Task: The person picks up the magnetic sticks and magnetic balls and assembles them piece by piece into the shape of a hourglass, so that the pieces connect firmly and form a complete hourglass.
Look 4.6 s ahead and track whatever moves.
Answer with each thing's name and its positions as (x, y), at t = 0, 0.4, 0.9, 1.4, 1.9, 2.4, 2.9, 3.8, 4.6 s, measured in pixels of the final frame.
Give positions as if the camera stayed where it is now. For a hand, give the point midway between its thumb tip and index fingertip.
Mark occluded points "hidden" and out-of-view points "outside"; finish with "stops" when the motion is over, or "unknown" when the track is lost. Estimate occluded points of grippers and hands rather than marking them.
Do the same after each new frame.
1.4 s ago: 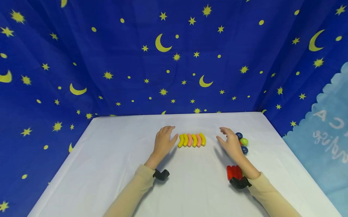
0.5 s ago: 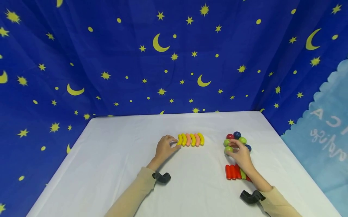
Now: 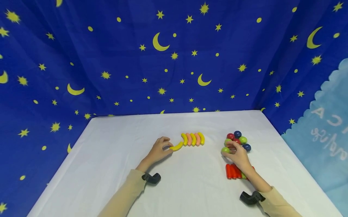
yellow curved magnetic stick: (177, 146) (175, 160) (178, 158) (179, 160) (178, 162) (175, 164) (174, 165) stops
green magnetic ball: (226, 151) (217, 153) (206, 155) (195, 153) (186, 153) (182, 151) (181, 152) (180, 153) (176, 153)
left hand: (172, 150) (169, 158) (172, 153) (178, 155) (178, 156) (177, 157) (177, 153) (180, 152) (177, 153)
right hand: (223, 148) (215, 150) (203, 152) (193, 151) (185, 151) (181, 150) (181, 151) (200, 138) (206, 138)

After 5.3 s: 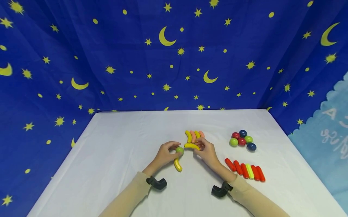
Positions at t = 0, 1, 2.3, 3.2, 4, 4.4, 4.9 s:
yellow curved magnetic stick: (177, 165) (182, 172) (181, 173) (181, 173) (184, 175) stops
green magnetic ball: (179, 151) (178, 160) (176, 161) (175, 161) (173, 168) stops
yellow curved magnetic stick: (192, 146) (187, 152) (185, 151) (184, 151) (177, 152) stops
green magnetic ball: (233, 142) (233, 142) (228, 144) (195, 151) (185, 151) stops
right hand: (193, 146) (197, 143) (226, 142) (193, 149) (188, 145) (200, 137) (205, 139)

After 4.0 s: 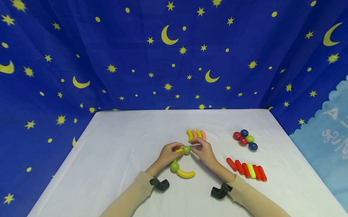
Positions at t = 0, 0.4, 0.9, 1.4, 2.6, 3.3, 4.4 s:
yellow curved magnetic stick: (179, 151) (177, 152) (177, 152) (177, 152) (174, 154) (169, 167) (169, 167)
green magnetic ball: (186, 150) (184, 150) (185, 150) (184, 149) (181, 149) (174, 150) (174, 149)
pink curved magnetic stick: (204, 135) (204, 135) (207, 137) (203, 143) (193, 149) (184, 148) (184, 148)
red magnetic ball: (243, 142) (243, 142) (243, 142) (243, 142) (243, 142) (245, 140) (236, 142)
right hand: (189, 145) (202, 136) (206, 138) (204, 145) (201, 146) (240, 138) (234, 141)

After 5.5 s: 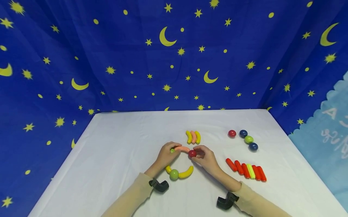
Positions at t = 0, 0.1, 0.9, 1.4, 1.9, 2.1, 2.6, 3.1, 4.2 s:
yellow curved magnetic stick: (187, 174) (187, 174) (185, 174) (189, 170) (193, 167) (195, 166) stops
green magnetic ball: (174, 174) (174, 174) (174, 174) (180, 173) (185, 171) stops
yellow curved magnetic stick: (168, 169) (168, 169) (168, 168) (171, 168) (175, 165) stops
red straight magnetic stick: (232, 165) (232, 165) (232, 165) (232, 165) (232, 165) (232, 165) (232, 165) (231, 162) (199, 143)
right hand: (192, 154) (192, 154) (180, 173) (184, 169) (190, 166) (198, 161) (228, 156) (228, 158) (199, 138)

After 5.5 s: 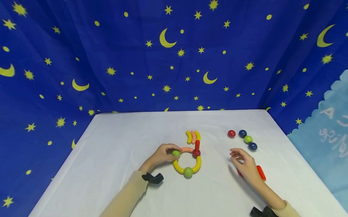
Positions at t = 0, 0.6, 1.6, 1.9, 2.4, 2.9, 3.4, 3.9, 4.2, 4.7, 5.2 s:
yellow curved magnetic stick: (198, 165) (202, 164) (197, 157) (197, 155) (194, 155) (194, 154) (194, 152) (194, 151) (193, 153) stops
green magnetic ball: (188, 172) (197, 175) (198, 171) (199, 168) (198, 169) (199, 166) (202, 160) (203, 156) stops
yellow curved magnetic stick: (177, 167) (183, 174) (186, 175) (188, 174) (187, 176) (190, 175) (199, 172) (203, 169) (208, 167) (210, 165) (210, 164)
green magnetic ball: (176, 154) (176, 162) (175, 166) (177, 168) (176, 170) (178, 171) (186, 173) (192, 174) (200, 175) (206, 177) (207, 176)
pink curved magnetic stick: (186, 149) (185, 153) (180, 154) (180, 154) (178, 155) (176, 160) (179, 163) (182, 166) (187, 171) (192, 176) (193, 176)
red magnetic ball: (196, 154) (195, 153) (188, 151) (187, 150) (186, 152) (184, 151) (184, 152) (184, 154) (185, 159) (186, 164) (186, 165)
red straight magnetic stick: (197, 145) (195, 145) (187, 143) (185, 143) (184, 145) (182, 144) (182, 146) (182, 148) (183, 153) (185, 158) (185, 159)
red straight magnetic stick: (239, 172) (241, 166) (209, 157) (203, 159) (201, 160) (202, 158) (205, 153) (205, 149) stops
left hand: (179, 154) (180, 153) (180, 152) (180, 152) (182, 152) (183, 148) (183, 150) (184, 153) (184, 159) (185, 163) (186, 167)
right hand: (229, 154) (234, 161) (206, 151) (201, 154) (195, 162) (196, 161) (200, 156) (203, 153) (205, 152) (210, 151) (240, 159)

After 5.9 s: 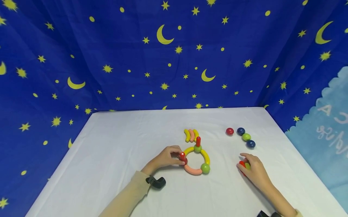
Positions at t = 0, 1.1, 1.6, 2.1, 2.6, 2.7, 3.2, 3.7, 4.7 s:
red straight magnetic stick: (243, 164) (208, 160) (207, 163) stops
dark blue magnetic ball: (251, 144) (251, 144) (251, 144) (251, 144) (251, 144) (251, 144) (251, 145) (240, 137) (208, 155)
right hand: (238, 160) (207, 157) (205, 160) (206, 157) (242, 138) (247, 139) (250, 144) (238, 136) (206, 155)

